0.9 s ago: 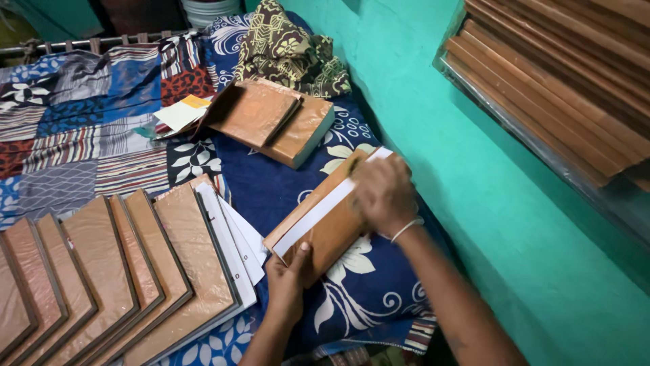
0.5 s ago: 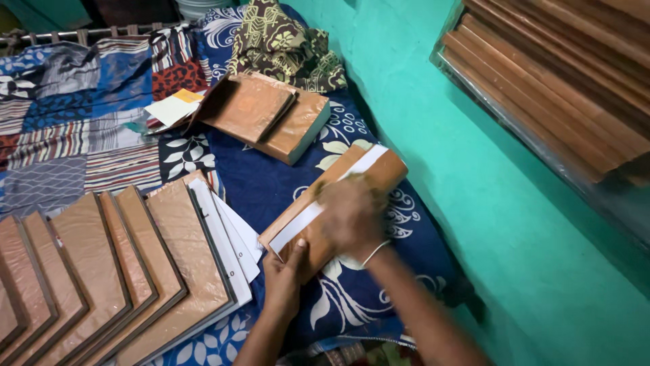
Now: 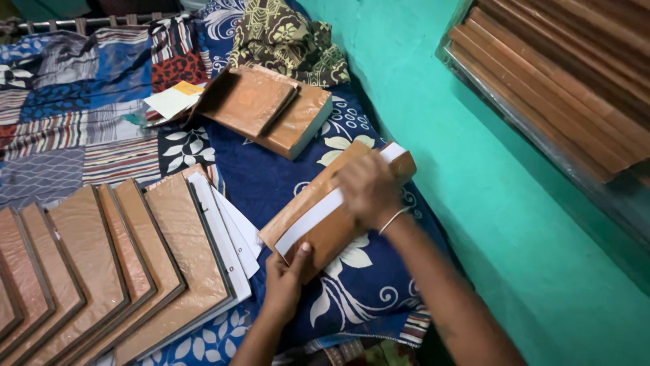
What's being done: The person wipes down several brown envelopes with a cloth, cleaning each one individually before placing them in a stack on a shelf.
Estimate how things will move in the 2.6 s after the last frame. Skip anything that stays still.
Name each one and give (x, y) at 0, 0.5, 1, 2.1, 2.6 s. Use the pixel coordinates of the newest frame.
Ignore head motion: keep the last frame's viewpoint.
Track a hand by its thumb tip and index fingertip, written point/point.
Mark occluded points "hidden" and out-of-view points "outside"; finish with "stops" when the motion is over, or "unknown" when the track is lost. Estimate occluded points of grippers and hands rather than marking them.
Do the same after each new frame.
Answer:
small olive-green wiping cloth: (351, 177) (328, 189) (379, 159) (374, 156) (317, 199)
left hand: (306, 247)/(311, 246) (302, 247)/(305, 240) (303, 247)/(306, 241) (300, 247)/(303, 237) (299, 248)/(302, 237)
right hand: (340, 182)/(344, 180) (313, 211)/(315, 202) (357, 178)/(357, 173) (357, 172)/(356, 171) (307, 223)/(306, 211)

